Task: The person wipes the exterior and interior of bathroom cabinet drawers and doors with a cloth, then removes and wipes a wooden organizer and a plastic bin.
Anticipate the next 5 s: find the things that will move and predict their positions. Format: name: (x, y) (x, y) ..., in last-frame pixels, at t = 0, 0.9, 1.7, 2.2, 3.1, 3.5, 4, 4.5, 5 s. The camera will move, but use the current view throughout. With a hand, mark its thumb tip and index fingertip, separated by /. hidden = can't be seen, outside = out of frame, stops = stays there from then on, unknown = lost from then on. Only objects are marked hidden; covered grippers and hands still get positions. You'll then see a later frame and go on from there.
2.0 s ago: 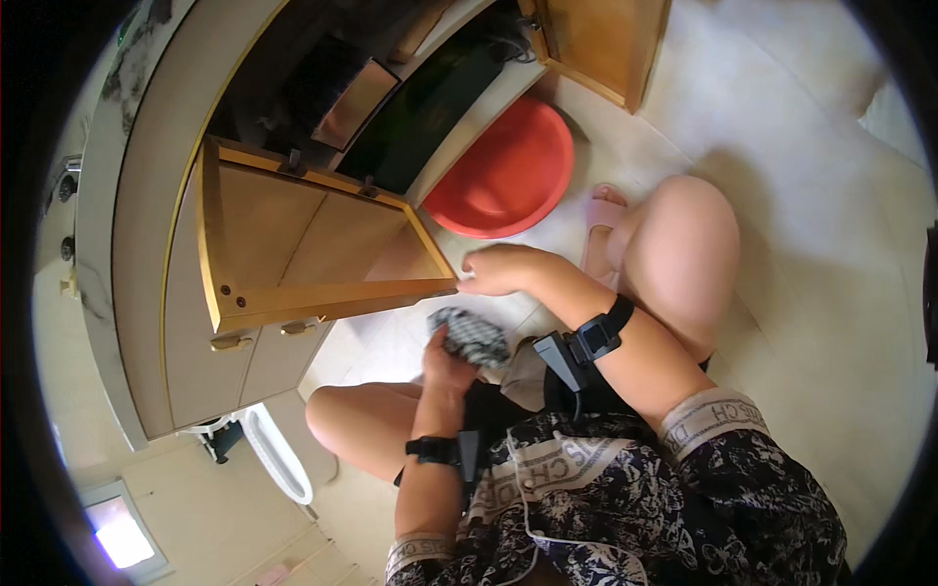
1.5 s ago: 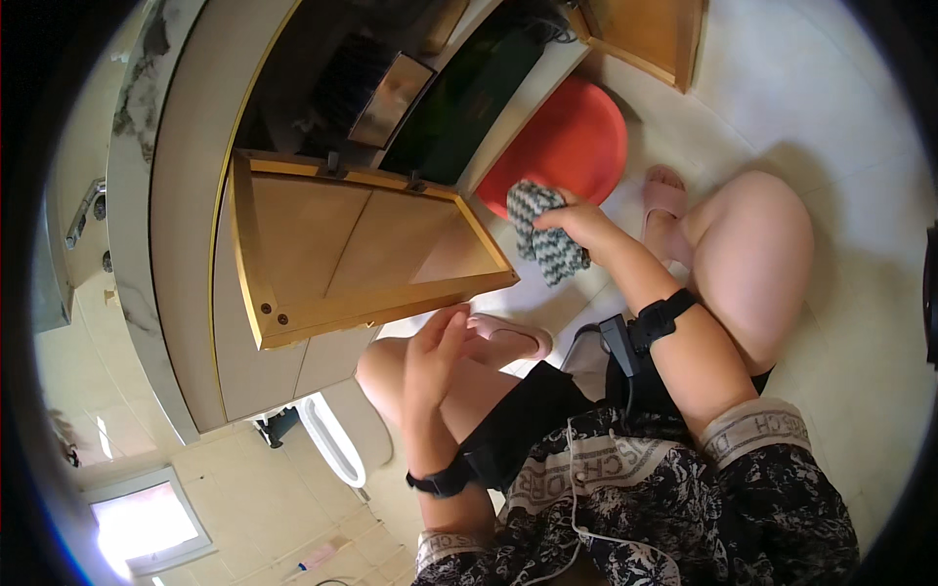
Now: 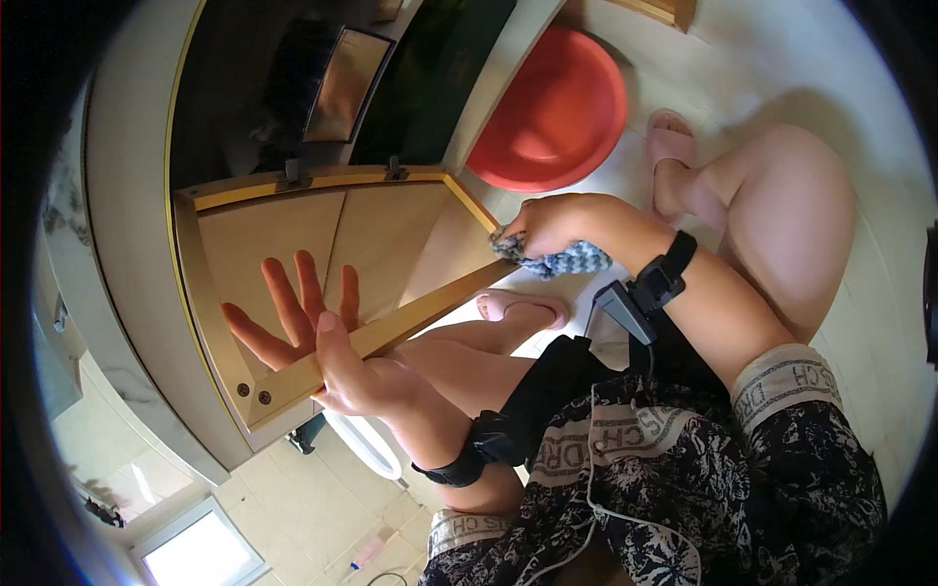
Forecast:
blue and white striped cloth: (550, 258) (378, 258) (217, 338) (256, 341) (242, 178) (445, 212) (389, 173) (417, 187) (502, 227)
gold-framed cabinet door: (334, 278) (311, 263) (251, 199) (264, 203) (306, 266) (318, 254) stops
left hand: (322, 319)/(231, 306) (343, 285)/(254, 279) (410, 267)/(332, 255) (410, 261)/(334, 253) (370, 287)/(270, 291) (365, 292)/(264, 292) unknown
right hand: (536, 257)/(501, 244) (431, 285)/(365, 230) (261, 339)/(222, 356) (304, 356)/(258, 382) (279, 172)/(233, 146) (450, 220)/(434, 205) (415, 183)/(377, 144) (426, 176)/(402, 150) (493, 222)/(474, 205)

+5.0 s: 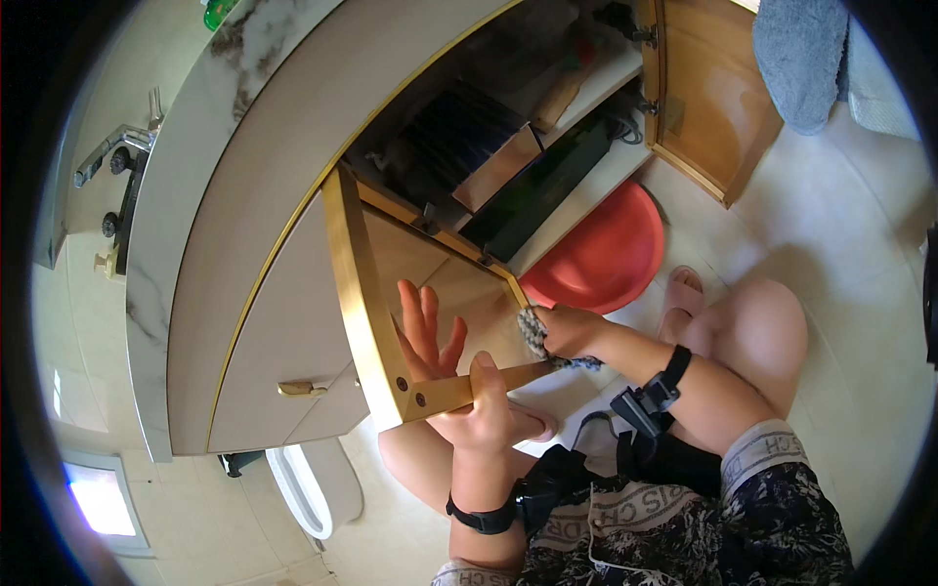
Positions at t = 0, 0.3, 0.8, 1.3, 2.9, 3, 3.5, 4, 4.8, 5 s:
blue and white striped cloth: (542, 340) (475, 291) (556, 340) (625, 231) (702, 193) (695, 198) (582, 293) (602, 322) (645, 287) (698, 216)
dark blue box with gold stripes: (469, 149) (469, 149) (469, 149) (469, 149) (609, 252) (615, 275) (601, 327) (602, 272) (621, 316) (609, 258)
left hand: (485, 353)/(370, 309) (485, 354)/(373, 307) (485, 348)/(377, 302) (657, 390)/(642, 358) (601, 307)/(596, 281) (609, 326)/(610, 302) (605, 333)/(607, 325) (596, 326)/(594, 310) (637, 344)/(591, 314) (599, 293)/(592, 289)
right hand: (537, 333)/(522, 314) (494, 315)/(461, 253) (550, 334)/(537, 307) (625, 216)/(596, 187) (705, 177)/(687, 138) (704, 184)/(683, 146) (618, 295)/(573, 279) (637, 324)/(595, 316) (662, 272)/(628, 247) (706, 204)/(686, 177)

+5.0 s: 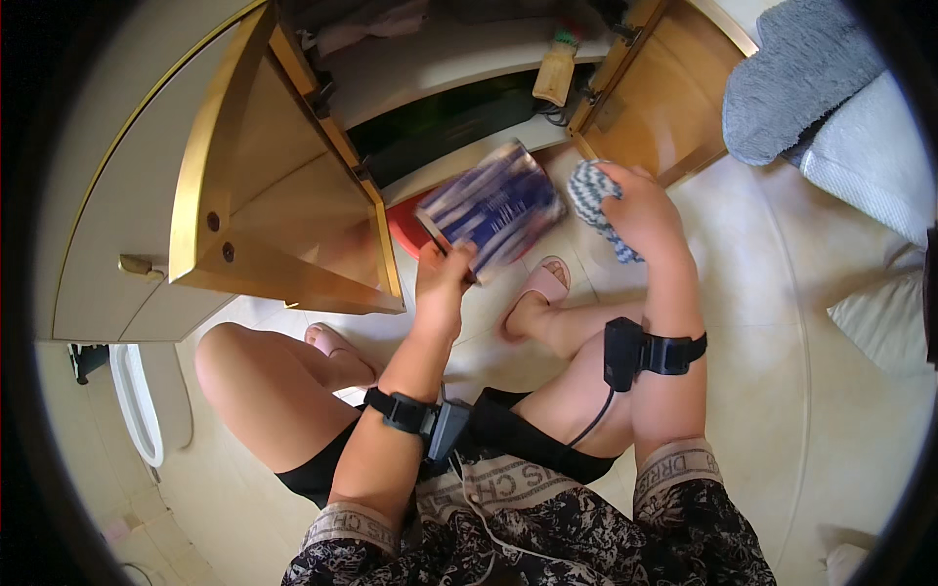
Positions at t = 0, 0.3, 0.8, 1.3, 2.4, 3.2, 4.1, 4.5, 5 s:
blue and white striped cloth: (596, 205) (585, 242) (564, 240) (568, 246) (569, 272) (558, 269) (533, 233) (493, 164) (437, 52)
dark blue box with gold stripes: (491, 209) (445, 139) (409, 119) stops
wooden-handled brush: (557, 69) (557, 69) (557, 69) (560, 66) (467, 116) stops
left hand: (467, 243)/(461, 238) (431, 160)/(444, 171) (448, 142)/(459, 137) (563, 86)/(564, 98) (473, 150)/(476, 144) (511, 230)/(511, 192) unknown
right hand: (609, 198)/(599, 167) (597, 224)/(582, 199) (578, 227)/(561, 200) (579, 235)/(562, 205) (578, 263)/(554, 248) (563, 263)/(541, 239) (550, 223)/(532, 193) (512, 149)/(507, 103) (418, 78)/(422, 52)

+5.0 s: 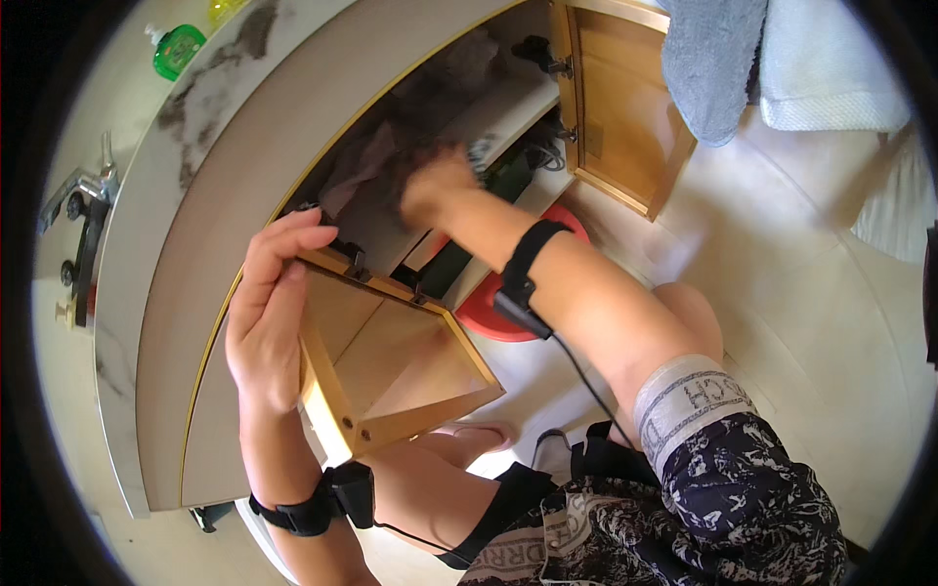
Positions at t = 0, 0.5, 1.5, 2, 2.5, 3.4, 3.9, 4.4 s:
blue and white striped cloth: (415, 176) (473, 124) (429, 169) (497, 261) (562, 343) (624, 382) (640, 374) (645, 214)
clear ribbed plastic bin: (444, 91) (444, 91) (440, 100) (445, 163) (514, 230) (555, 323) (557, 343) (572, 339)
crumpled white cloth: (469, 62) (469, 62) (463, 71) (486, 114) (563, 172) (592, 316) (592, 333) (559, 232)
left hand: (293, 274)/(323, 241) (281, 301)/(313, 278) (295, 285)/(321, 266) (222, 490)/(197, 431) (540, 325)/(492, 311) (534, 367)/(520, 337) (537, 372)/(512, 353) (551, 368)/(542, 356)
right hand: (412, 207)/(404, 180) (474, 142)/(478, 121) (427, 157)/(423, 116) (522, 262)/(503, 220) (579, 348)/(564, 307) (653, 382)/(622, 354) (665, 375)/(623, 342) (678, 174)/(645, 165)

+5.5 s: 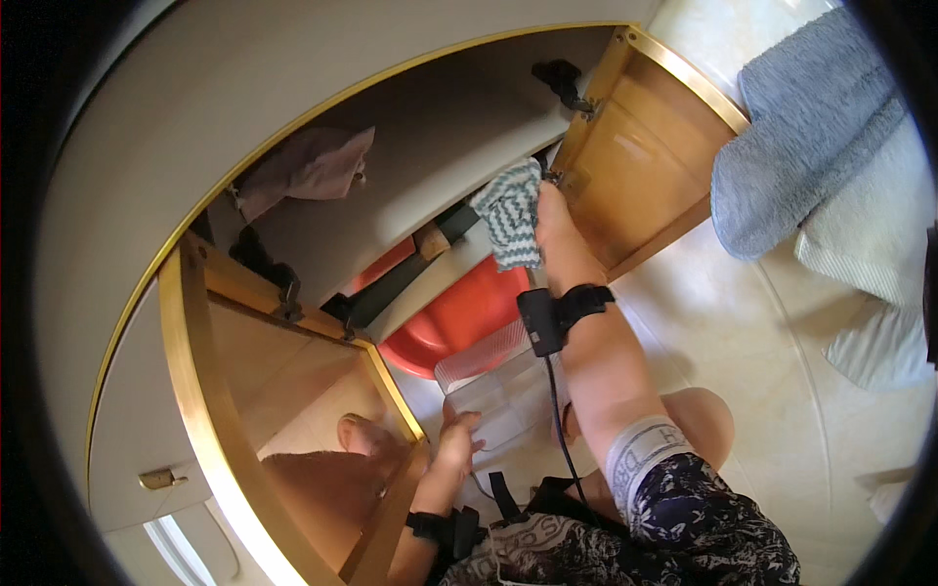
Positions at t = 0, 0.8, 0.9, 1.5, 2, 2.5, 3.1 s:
blue and white striped cloth: (510, 212) (624, 346) (612, 376) (565, 436) (634, 455) (640, 334) (599, 382)
clear ribbed plastic bin: (501, 393) (522, 375) (515, 372) (528, 379) (519, 374) (535, 359) (509, 371)
left hand: (477, 414)/(461, 398) (486, 410)/(479, 388) (486, 412)/(479, 388) (477, 420)/(445, 366) (477, 414)/(448, 369) (484, 414)/(496, 377) (488, 412)/(516, 391)
right hand: (534, 174)/(515, 173) (641, 315)/(627, 283) (630, 353)/(618, 320) (555, 407)/(536, 394) (667, 438)/(628, 440) (646, 352)/(638, 304) (610, 404)/(587, 393)

